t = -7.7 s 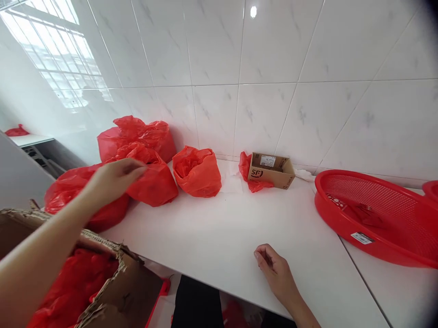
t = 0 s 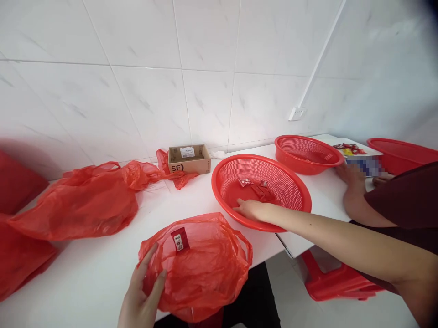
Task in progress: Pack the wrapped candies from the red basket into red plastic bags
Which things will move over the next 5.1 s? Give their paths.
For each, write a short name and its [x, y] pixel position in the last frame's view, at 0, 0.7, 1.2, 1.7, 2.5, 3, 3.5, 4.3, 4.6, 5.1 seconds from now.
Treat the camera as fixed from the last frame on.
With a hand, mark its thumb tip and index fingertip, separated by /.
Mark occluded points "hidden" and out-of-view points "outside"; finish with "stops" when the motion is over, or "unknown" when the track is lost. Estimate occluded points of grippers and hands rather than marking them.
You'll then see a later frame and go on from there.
red plastic bag: [202, 266] [199, 264] [199, 269] [201, 264] [178, 259] [175, 238] [169, 214] [194, 219] [188, 216] [184, 219]
red plastic basket: [261, 191] [318, 160] stops
red and white wrapped candies: [245, 182] [241, 181] [184, 271] [184, 271] [184, 271] hidden hidden hidden hidden hidden
red wrapped candies: [262, 190] [262, 190] [262, 190] [258, 190] [180, 261] hidden hidden hidden hidden hidden
left hand: [163, 265]/[156, 246] [159, 264]/[154, 245] [163, 261]/[154, 242] [166, 250]/[160, 233] [148, 268]/[140, 247] [85, 230]/[84, 230] [95, 170]/[113, 180] [195, 234]/[190, 223] [178, 230]/[171, 238] [167, 224]/[165, 205]
right hand: [240, 216]/[237, 214] [242, 185]/[237, 181] [208, 209]/[201, 191] [261, 197]/[258, 188] [200, 227]/[197, 213] [230, 167]/[225, 160] [224, 150]/[213, 137] [199, 246]/[198, 221] [210, 222]/[205, 210] [200, 188]/[205, 180]

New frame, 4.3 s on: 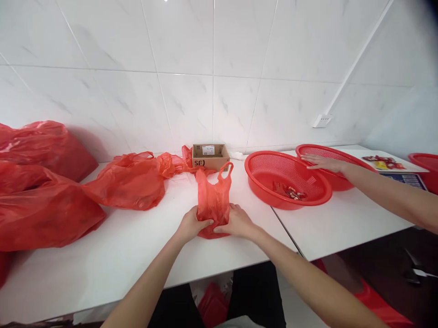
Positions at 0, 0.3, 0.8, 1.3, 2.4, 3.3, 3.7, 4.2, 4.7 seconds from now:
red plastic bag: [213, 206] [208, 203] [206, 203] [200, 197] [191, 202] [203, 196] [197, 226] [195, 200] [197, 220]
left hand: [213, 218]/[209, 209] [200, 212]/[193, 218] [194, 203]/[191, 189] [162, 154]/[162, 160] [199, 175]/[199, 183] [186, 205]/[192, 217] [207, 184]/[197, 199] [200, 185]/[201, 185] [191, 182]/[192, 178]
right hand: [216, 229]/[216, 209] [226, 211]/[223, 201] [222, 179]/[226, 173] [227, 142]/[228, 142] [196, 156]/[192, 157] [216, 163]/[223, 169] [186, 170]/[195, 178] [206, 184]/[210, 181] [201, 195]/[204, 185]

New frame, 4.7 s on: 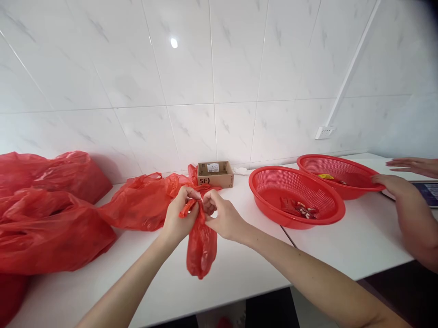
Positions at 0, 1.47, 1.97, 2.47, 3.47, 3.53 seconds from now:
red plastic bag: [177, 184] [177, 184] [177, 184] [177, 184] [171, 200] [174, 200]
right hand: [204, 216]/[206, 206] [212, 261]/[214, 269] [211, 258]/[213, 267] [197, 247]/[194, 246] [164, 248]/[158, 230] [163, 248]/[158, 231]

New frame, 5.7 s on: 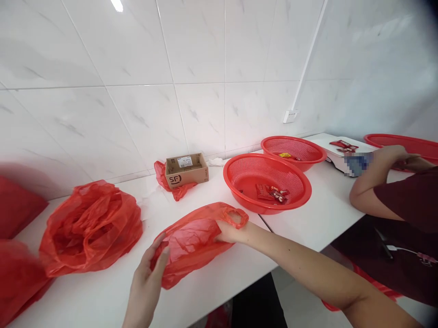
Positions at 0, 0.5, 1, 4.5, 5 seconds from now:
red plastic bag: [197, 241] [202, 250] [216, 257] hidden [199, 264]
dark red patterned wrapped candies: [278, 194] [278, 194] [278, 192] [198, 271] [198, 271]
red wrapped candies: [263, 191] [263, 191] [263, 191] [264, 209] [198, 243]
left hand: [166, 247]/[163, 235] [174, 258]/[166, 237] [183, 257]/[175, 235] unknown

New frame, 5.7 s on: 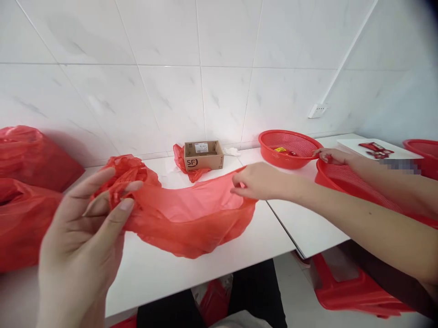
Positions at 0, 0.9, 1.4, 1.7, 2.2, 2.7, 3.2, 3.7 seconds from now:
red plastic bag: [188, 219] [180, 218] [174, 210] [171, 232] [174, 217] [198, 215] [190, 196] [207, 226]
left hand: [134, 194]/[109, 170] [145, 213]/[139, 199] [82, 166]/[92, 161] [194, 189]/[197, 175] [182, 162]/[182, 183] [171, 182]/[183, 176] [179, 209]/[186, 214] [202, 192]/[196, 206]
right hand: [233, 192]/[243, 194] [228, 207]/[239, 203] [225, 149]/[229, 153] [172, 162]/[168, 151] [185, 166]/[185, 161] [181, 172]/[173, 176] [222, 158]/[221, 165] [183, 176]/[189, 184]

